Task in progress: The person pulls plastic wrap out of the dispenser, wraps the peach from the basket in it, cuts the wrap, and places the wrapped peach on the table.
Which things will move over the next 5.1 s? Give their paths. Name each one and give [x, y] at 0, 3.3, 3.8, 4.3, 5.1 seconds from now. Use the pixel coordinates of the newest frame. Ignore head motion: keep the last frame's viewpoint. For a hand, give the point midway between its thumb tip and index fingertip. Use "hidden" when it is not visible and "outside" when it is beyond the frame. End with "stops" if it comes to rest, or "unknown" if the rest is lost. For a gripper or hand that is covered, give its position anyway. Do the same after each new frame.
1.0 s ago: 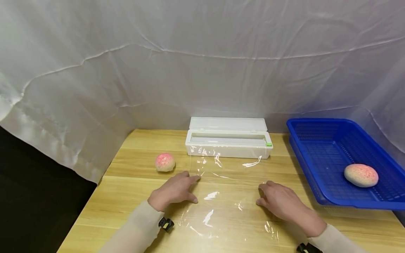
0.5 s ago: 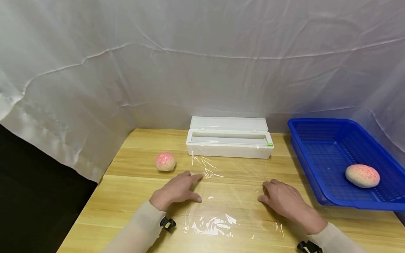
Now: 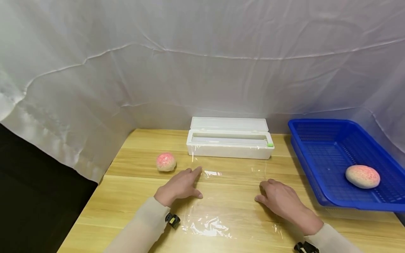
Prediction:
pink and cream peach: [363, 176] hidden hidden hidden [271, 156]

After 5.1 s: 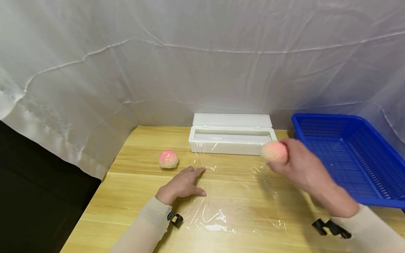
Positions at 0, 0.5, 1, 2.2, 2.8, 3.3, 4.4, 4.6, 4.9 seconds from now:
pink and cream peach: [275, 153] [238, 199] [234, 207] [234, 210] [234, 210] [233, 211] [234, 202] stops
clear plastic wrap sheet: [234, 193] [234, 193] [234, 193] [231, 189] [230, 188] [232, 186] [232, 176] stops
left hand: [207, 181] [207, 180] [207, 181] [215, 227] [213, 228] [215, 220] [237, 204] [235, 202] [235, 198]
right hand: [275, 156] [237, 198] [232, 208] [235, 211] [235, 212] [234, 214] [233, 201] [235, 193] [237, 200]

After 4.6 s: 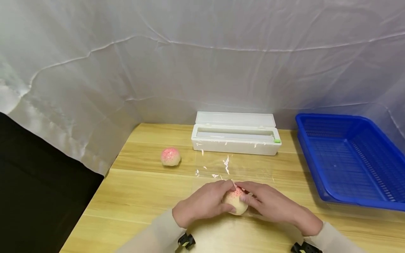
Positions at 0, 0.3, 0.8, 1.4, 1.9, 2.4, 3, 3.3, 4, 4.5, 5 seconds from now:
pink and cream peach: [236, 200] [235, 199] [235, 196] [234, 194] [234, 193] [235, 193] [235, 192] [235, 192] [234, 190] [232, 189] [232, 187]
clear plastic wrap sheet: [235, 175] [235, 174] [235, 173] [235, 171] [235, 170] [235, 168] [238, 172] [237, 171] [237, 170] [235, 167] [234, 166]
left hand: [237, 201] [237, 197] [237, 192] [234, 188] [229, 180] [241, 193] [238, 191] [238, 191] [238, 189] [237, 187] [236, 185]
right hand: [237, 192] [239, 199] [242, 187] [235, 185] [236, 183] [238, 182] [260, 177] [256, 189] [269, 173] [235, 190] [236, 189]

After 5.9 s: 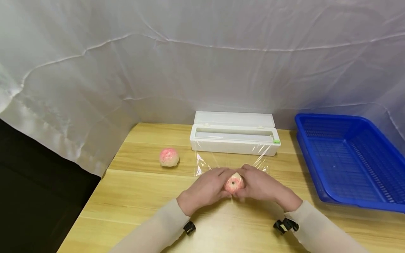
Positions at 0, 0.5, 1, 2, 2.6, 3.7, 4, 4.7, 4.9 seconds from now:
pink and cream peach: [234, 183] [233, 179] [232, 175] [233, 170] [232, 168] [234, 166] [233, 164] [233, 158] [233, 158]
left hand: [236, 183] [235, 177] [230, 176] [231, 167] [218, 166] [236, 166] [236, 163] [234, 158] [234, 157]
right hand: [235, 185] [235, 176] [236, 175] [235, 166] [237, 162] [237, 161] [239, 158] [233, 158] [234, 157]

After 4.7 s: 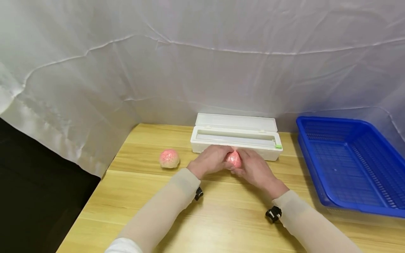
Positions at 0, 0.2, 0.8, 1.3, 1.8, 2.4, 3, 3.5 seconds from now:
clear plastic wrap sheet: [234, 159] [234, 158] [225, 160] [225, 159] [226, 160] [240, 162] [245, 165] [245, 165]
left hand: [235, 160] [235, 159] [206, 153] [201, 150] [206, 150] [231, 151] [237, 144] [254, 139]
right hand: [234, 160] [235, 159] [236, 160] [235, 161] [235, 163] [258, 153] [274, 147] [275, 147]

